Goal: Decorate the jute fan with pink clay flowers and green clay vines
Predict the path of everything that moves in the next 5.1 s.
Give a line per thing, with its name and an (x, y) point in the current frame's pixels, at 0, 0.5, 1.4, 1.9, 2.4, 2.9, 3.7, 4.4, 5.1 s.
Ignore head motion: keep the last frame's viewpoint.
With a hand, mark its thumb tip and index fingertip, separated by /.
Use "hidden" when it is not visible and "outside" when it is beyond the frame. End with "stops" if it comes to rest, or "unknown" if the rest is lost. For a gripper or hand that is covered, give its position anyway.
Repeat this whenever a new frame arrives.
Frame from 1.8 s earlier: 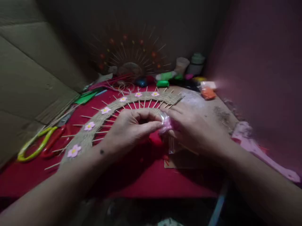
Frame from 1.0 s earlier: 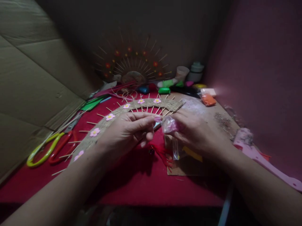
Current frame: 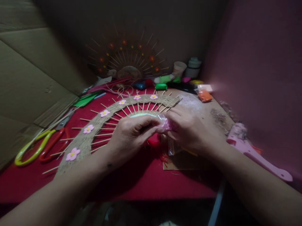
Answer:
pink clay in clear plastic bag: (165, 126) (165, 123) (167, 122) (167, 121) (168, 120) (169, 119) (169, 119) (168, 119) (168, 125)
left hand: (161, 130)/(165, 127) (156, 118)/(151, 124) (149, 110)/(148, 119) (147, 111)/(149, 116) (135, 104)/(139, 100) (131, 124)/(133, 123) (128, 126)/(129, 125) (128, 123)/(129, 124) (162, 125)/(166, 128)
right hand: (163, 127)/(164, 124) (166, 125)/(165, 122) (169, 124)/(166, 121) (170, 123)/(168, 121) (171, 124)/(169, 120) (172, 122)/(173, 122) (172, 122)/(169, 118) (171, 122)/(168, 119) (166, 132)/(160, 119)

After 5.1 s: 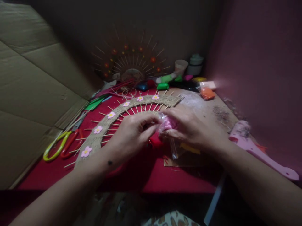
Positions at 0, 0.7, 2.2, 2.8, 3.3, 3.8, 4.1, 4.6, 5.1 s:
pink clay in clear plastic bag: (166, 125) (167, 127) (168, 121) (173, 117) (171, 127) (171, 128) (172, 124) (171, 126) (179, 114)
small pink clay ball: hidden hidden hidden (150, 121) (157, 125) (158, 129) (155, 126) (157, 128) (152, 117)
left hand: (160, 125)/(164, 128) (165, 130)/(166, 130) (149, 115)/(151, 123) (154, 122)/(154, 118) (159, 126)/(156, 126) (160, 128)/(157, 131) (158, 127)/(155, 126) (161, 130)/(159, 130) (153, 118)/(155, 125)
right hand: (165, 131)/(159, 119) (168, 133)/(161, 129) (172, 124)/(166, 120) (162, 128)/(162, 118) (161, 131)/(162, 130) (160, 134)/(162, 134) (161, 130)/(158, 124) (161, 133)/(162, 133) (161, 125)/(170, 122)

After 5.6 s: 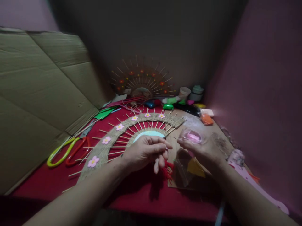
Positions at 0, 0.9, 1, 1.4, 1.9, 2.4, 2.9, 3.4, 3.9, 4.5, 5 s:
pink clay in clear plastic bag: (192, 137) (193, 135) (192, 136) (194, 135) (193, 134) (194, 134) (194, 134) (193, 136) (192, 137) (186, 140) (179, 143)
left hand: (168, 147)/(171, 149) (171, 164)/(172, 170) (172, 162)/(174, 171) (162, 145)/(165, 147) (151, 131)/(150, 135) (151, 131)/(149, 137) unknown
right hand: (177, 141)/(183, 143) (178, 137)/(184, 140) (178, 137)/(184, 140) (180, 136)/(185, 138) (179, 135)/(184, 137) (179, 135)/(183, 137) (178, 136)/(181, 137) (181, 139)/(181, 137) (180, 144)/(174, 136) (175, 146)/(178, 145) (174, 152)/(172, 149)

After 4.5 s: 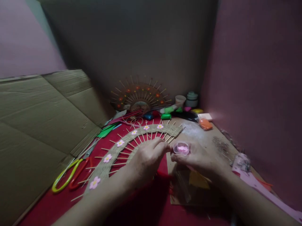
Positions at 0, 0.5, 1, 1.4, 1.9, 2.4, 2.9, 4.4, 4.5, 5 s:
pink clay in clear plastic bag: (182, 149) (177, 154) (174, 156) (173, 155) (176, 157) (175, 155) (177, 153) (182, 145) stops
small pink clay ball: hidden hidden hidden hidden hidden (163, 147) (166, 154) hidden hidden hidden
left hand: (166, 152)/(171, 151) (163, 144)/(163, 146) (170, 158)/(174, 159) (174, 163)/(177, 165) (174, 159)/(175, 162) (164, 147)/(165, 142) (167, 155)/(170, 150) (167, 153)/(166, 154) (165, 149)/(164, 154) (162, 146)/(163, 144)
right hand: (171, 158)/(175, 156) (173, 163)/(170, 160) (175, 161)/(170, 159) (173, 162)/(168, 160) (173, 159)/(170, 161) (176, 157)/(170, 156) (176, 155)/(173, 156) (177, 147)/(175, 148) (177, 148)/(174, 148) (174, 146)/(174, 148)

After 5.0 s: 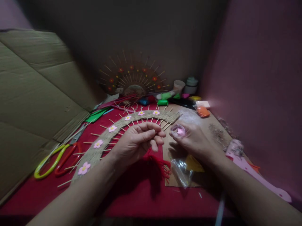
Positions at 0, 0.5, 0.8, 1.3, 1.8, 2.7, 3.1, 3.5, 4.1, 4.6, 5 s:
pink clay in clear plastic bag: (179, 131) (179, 132) (179, 131) (178, 132) (173, 138) (171, 144) (172, 139) (172, 139) (171, 141) (172, 142) (173, 138)
small pink clay ball: hidden hidden hidden hidden hidden hidden (164, 136) (164, 142) hidden hidden hidden
left hand: (159, 131)/(160, 129) (144, 127)/(148, 125) (149, 135)/(154, 129) (150, 134)/(156, 128) (157, 134)/(162, 131) (172, 146)/(170, 149) (164, 137)/(163, 139) (164, 137)/(161, 135) (166, 143)/(169, 142) (174, 147)/(177, 146) (165, 136)/(164, 137)
right hand: (171, 133)/(170, 134) (173, 133)/(172, 135) (172, 133)/(171, 135) (171, 133)/(171, 135) (175, 141)/(168, 138) (171, 147)/(169, 148) (175, 142)/(175, 143) (175, 141)/(174, 143) (173, 144)/(170, 144) (171, 146)/(169, 145) (175, 140)/(173, 141)

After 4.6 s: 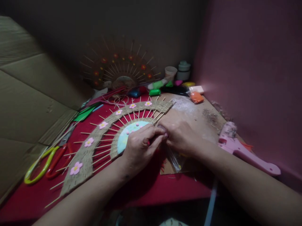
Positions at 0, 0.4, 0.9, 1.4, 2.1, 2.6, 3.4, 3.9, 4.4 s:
left hand: (165, 136)/(168, 135) (154, 126)/(153, 127) (151, 127)/(154, 123) (146, 120)/(149, 122) (163, 137)/(166, 133) (160, 132)/(159, 136) (153, 128)/(151, 123) (158, 133)/(157, 136) (177, 168)/(183, 174)
right hand: (163, 136)/(161, 135) (168, 129)/(165, 131) (166, 130)/(165, 132) (169, 129)/(167, 131) (162, 134)/(162, 133) (165, 132)/(163, 132) (166, 130)/(163, 130) (168, 129)/(164, 128) (169, 128)/(168, 132)

